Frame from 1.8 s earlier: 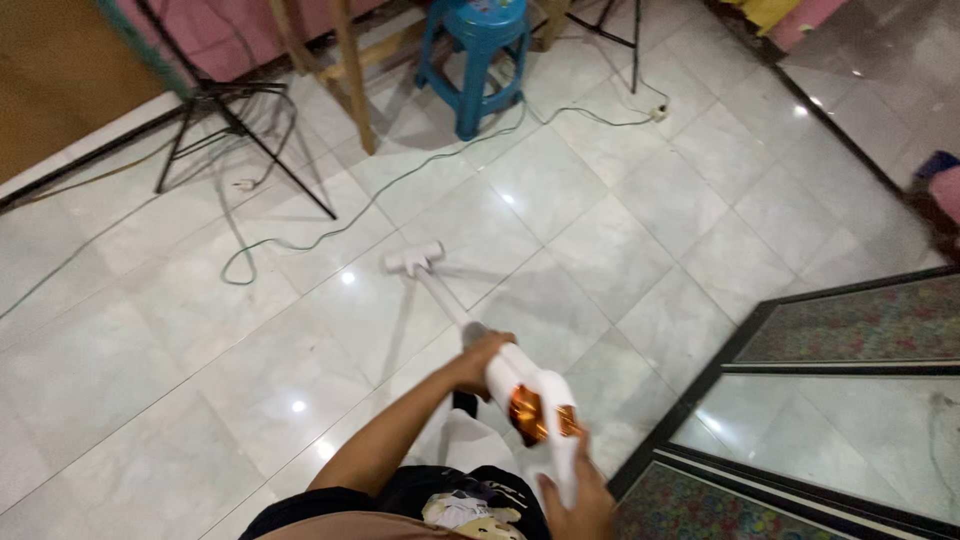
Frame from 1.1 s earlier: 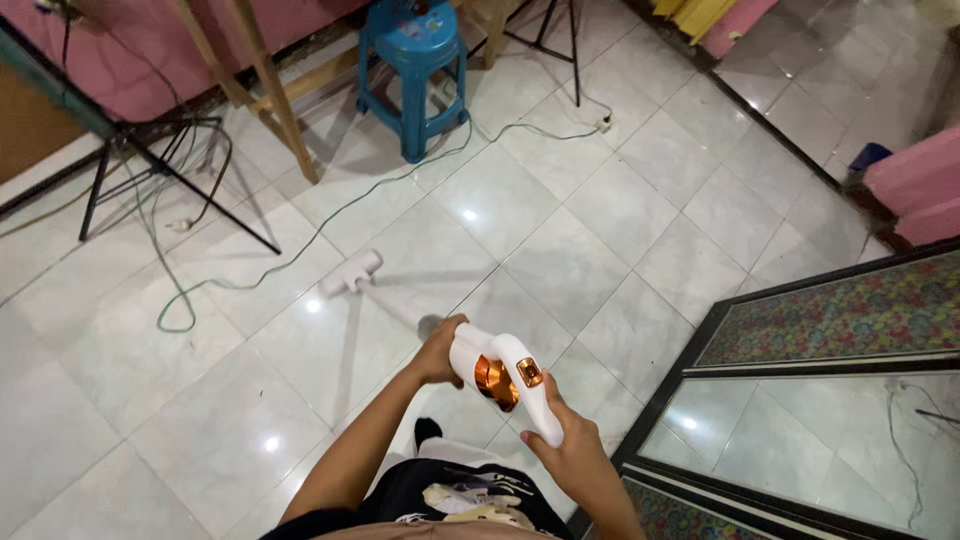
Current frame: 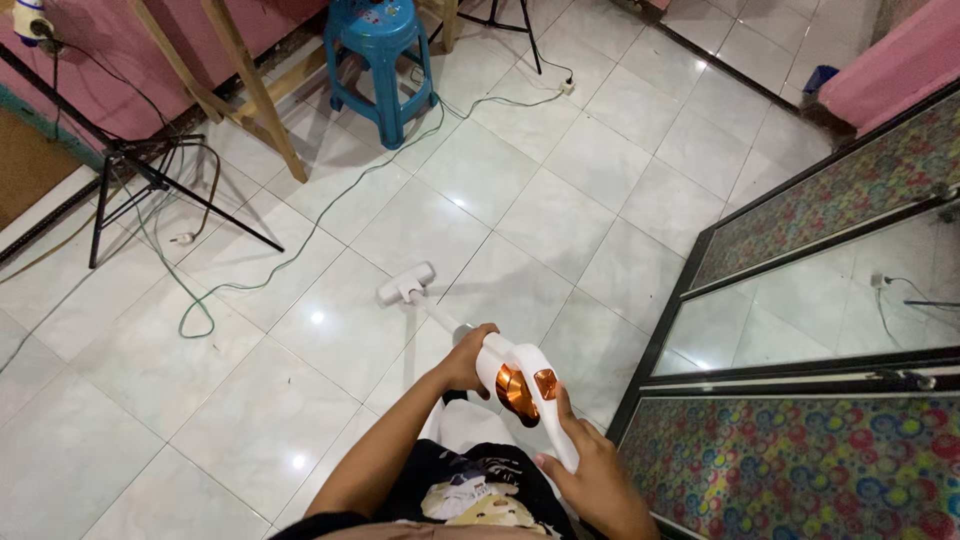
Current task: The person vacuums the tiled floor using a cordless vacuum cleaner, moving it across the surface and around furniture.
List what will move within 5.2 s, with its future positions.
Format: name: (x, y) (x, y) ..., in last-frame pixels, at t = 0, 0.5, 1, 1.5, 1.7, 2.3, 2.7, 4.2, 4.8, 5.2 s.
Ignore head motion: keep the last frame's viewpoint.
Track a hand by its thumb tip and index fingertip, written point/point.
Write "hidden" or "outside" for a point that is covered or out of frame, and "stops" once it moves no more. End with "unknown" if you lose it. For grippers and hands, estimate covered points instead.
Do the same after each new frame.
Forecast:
white and copper cordless stick vacuum: (495, 360) (415, 431) (429, 434) (541, 376) (568, 351) (535, 271) (517, 322) (243, 383) (55, 414) outside
left hand: (487, 398)/(498, 330) (422, 465)/(417, 391) (426, 468)/(433, 391) (521, 414)/(541, 356) (550, 389)/(563, 336) (525, 307)/(524, 257) (516, 357)/(501, 304) (281, 394)/(224, 365) (134, 405)/(43, 410) (49, 408)/outside
right hand: (534, 453)/(565, 374) outside/(471, 459) outside/(478, 481) (577, 469)/(604, 415) (623, 436)/(631, 382) (593, 327)/(595, 279) (604, 366)/(585, 312) (324, 376)/(268, 314) (127, 370)/(54, 348) (10, 341)/outside

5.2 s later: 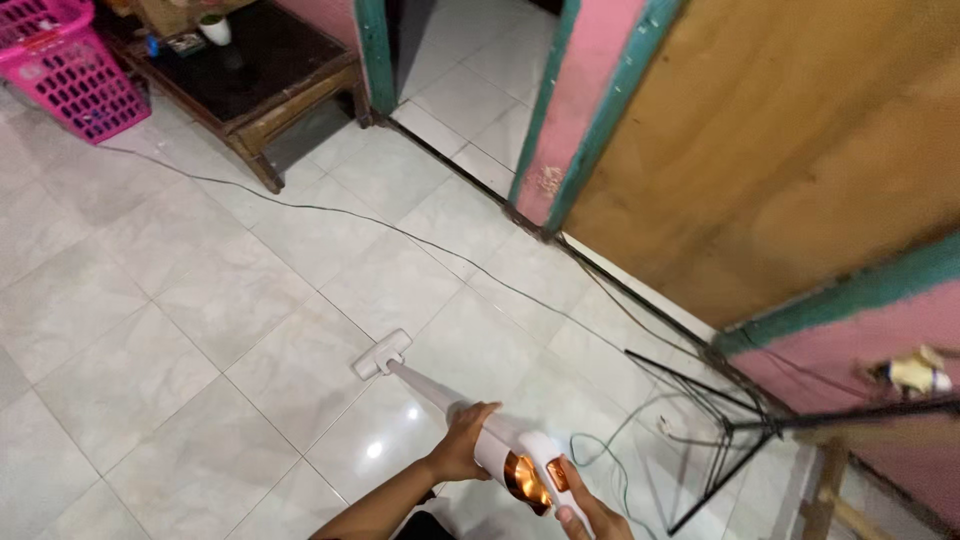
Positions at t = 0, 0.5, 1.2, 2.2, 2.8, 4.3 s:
white and copper cordless stick vacuum: (497, 442) (471, 333) (450, 232) (359, 201) (277, 173) (107, 159)
left hand: (497, 472)/(493, 392) (470, 362)/(467, 306) (446, 267)/(448, 221) (363, 237)/(360, 192) (299, 199)/(276, 163) (143, 192)/(109, 159)
right hand: (567, 494)/(570, 455) (520, 358)/(524, 306) (502, 252)/(506, 198) (409, 224)/(410, 169) (330, 180)/(307, 135) (156, 148)/(140, 109)

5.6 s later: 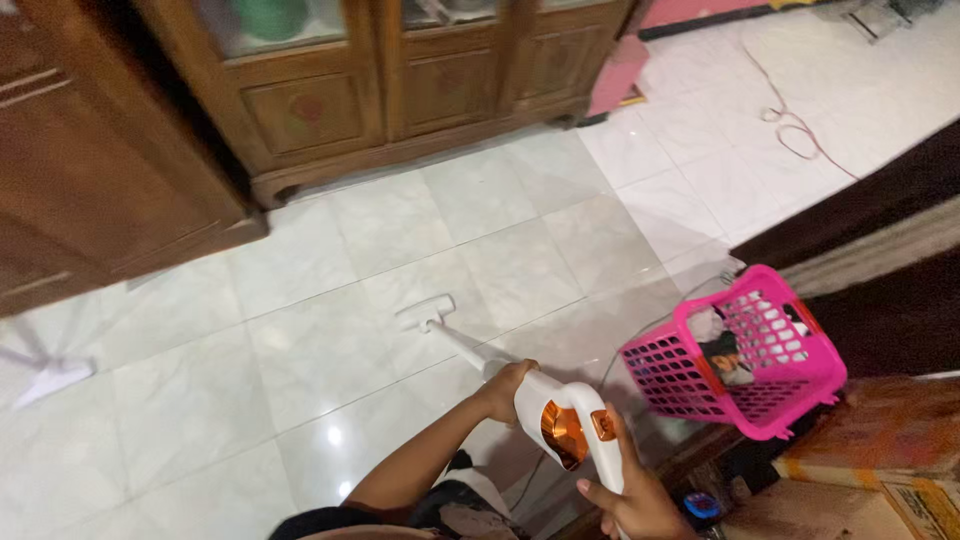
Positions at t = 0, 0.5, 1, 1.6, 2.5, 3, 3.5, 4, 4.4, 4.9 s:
white and copper cordless stick vacuum: (537, 396) (484, 400) (475, 426) (475, 386) (425, 389) (358, 380) (323, 386) (392, 400) (378, 377) (350, 300)
left hand: (520, 427)/(538, 371) (480, 424)/(480, 367) (479, 448)/(466, 375) (474, 406)/(471, 347) (438, 411)/(411, 357) (371, 404)/(352, 348) (348, 406)/(326, 353) (390, 419)/(413, 363) (385, 393)/(413, 351) (358, 324)/(383, 285)
right hand: (579, 487)/(616, 406) (543, 492)/(544, 406) (539, 516)/(548, 425) (540, 456)/(560, 381) (497, 426)/(475, 346) (413, 431)/(425, 363) (361, 452)/(380, 384) (389, 487)/(452, 433) (350, 467)/(421, 419) (333, 366)/(351, 314)

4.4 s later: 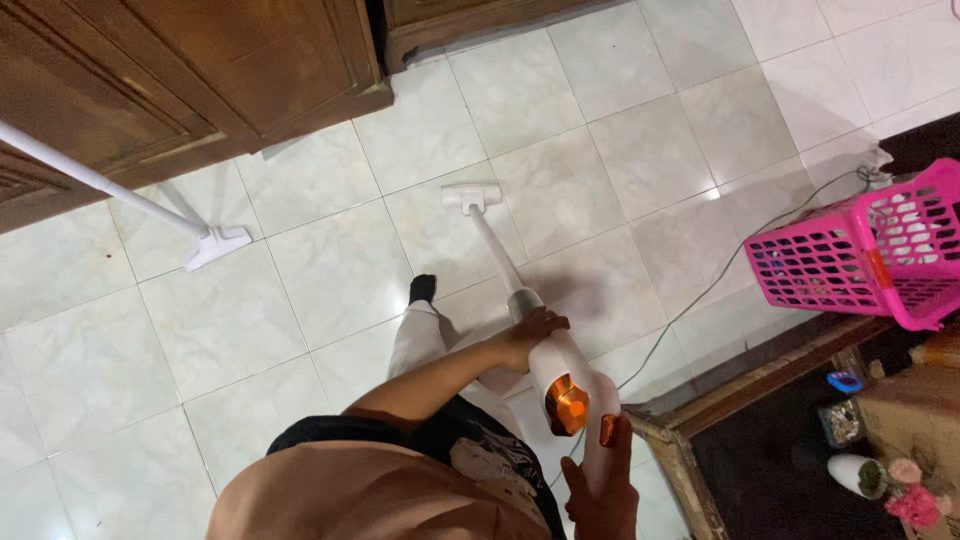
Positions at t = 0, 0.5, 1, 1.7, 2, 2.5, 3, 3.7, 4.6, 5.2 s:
white and copper cordless stick vacuum: (552, 360) (506, 274) (485, 285) (484, 407) (531, 484) (538, 489) (559, 446) (591, 435) (611, 350) (617, 305)
left hand: (537, 370)/(569, 330) (495, 294)/(523, 255) (468, 303)/(500, 265) (462, 418)/(503, 384) (498, 480)/(558, 461) (505, 480)/(566, 484) (528, 442)/(584, 442) (553, 430)/(611, 433) (577, 363)/(623, 334) (591, 313)/(626, 282)
right hand: (566, 460)/(632, 417) (515, 350)/(544, 300) (485, 361)/(536, 326) (453, 498)/(520, 483) outside outside (512, 504)/(582, 533) (554, 511)/(601, 519) (621, 431)/(653, 423) (623, 382)/(656, 367)

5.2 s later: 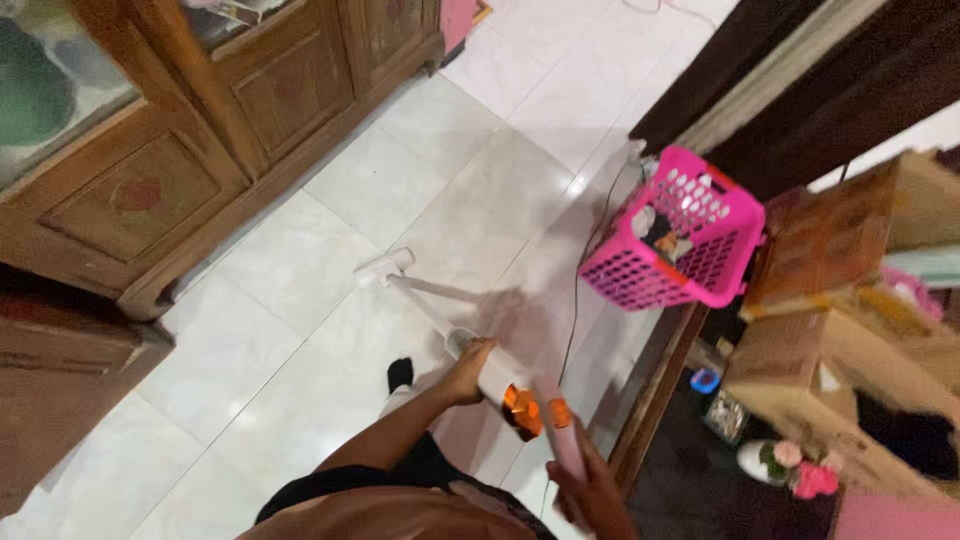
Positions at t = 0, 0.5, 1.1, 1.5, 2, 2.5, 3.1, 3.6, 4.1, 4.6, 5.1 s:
white and copper cordless stick vacuum: (501, 374) (430, 315) (433, 261) (503, 324) (504, 382) (410, 360) (473, 404) (402, 384) (452, 415) (446, 499) outside
left hand: (489, 390)/(500, 340) (434, 335)/(434, 288) (428, 300)/(425, 245) (500, 358)/(498, 301) (490, 414)/(495, 355) (406, 394)/(407, 335) (473, 443)/(457, 377) (410, 414)/(393, 356) (466, 445)/(434, 388) (468, 508)/(416, 479) outside
right hand: (547, 461)/(569, 416) (462, 378)/(485, 336) (474, 303)/(485, 265) (581, 371)/(588, 334) (561, 412)/(568, 368) (454, 423)/(461, 372) (561, 439)/(556, 396) (464, 422)/(458, 381) (543, 431)/(521, 391) (546, 476)/(511, 451) outside

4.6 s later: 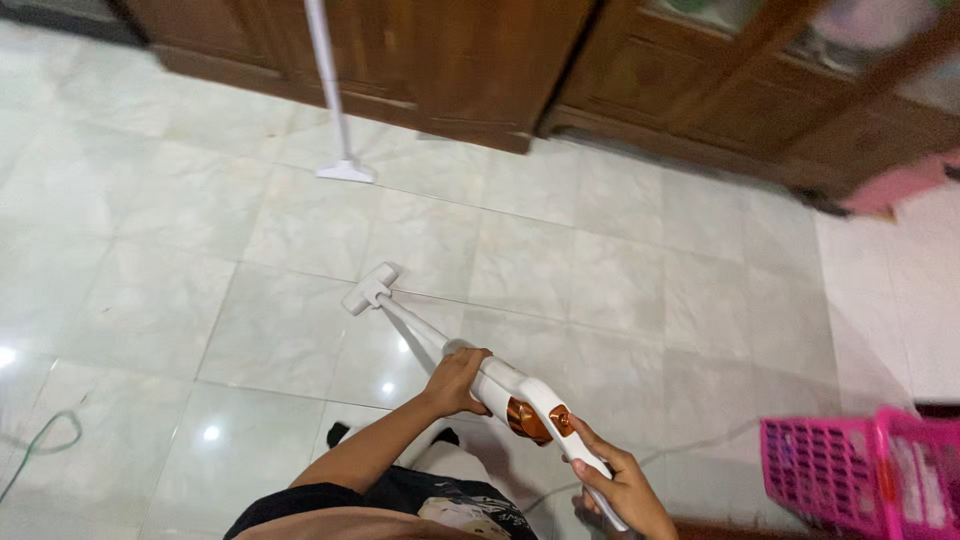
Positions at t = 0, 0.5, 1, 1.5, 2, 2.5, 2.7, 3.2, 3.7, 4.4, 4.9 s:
white and copper cordless stick vacuum: (495, 384) (399, 408) (366, 401) (380, 344) (301, 273) (265, 237) (248, 217) (168, 185) (140, 178) (149, 309) (172, 331)
left hand: (487, 413)/(491, 354) (401, 432)/(397, 371) (395, 457)/(380, 367) (396, 382)/(386, 319) (333, 319)/(321, 258) (288, 275)/(270, 215) (268, 257)/(253, 200) (184, 217)/(157, 160) (177, 223)/(141, 168) (180, 359)/(170, 282) (190, 375)/(197, 306)
right hand: (572, 464)/(569, 422) (444, 479)/(448, 428) (401, 469)/(424, 388) (390, 339)/(405, 279) (337, 308)/(334, 243) (317, 260)/(313, 205) (301, 237)/(291, 185) (218, 217)/(220, 170) (171, 196)/(153, 134) (160, 371)/(203, 303) (155, 422)/(200, 348)

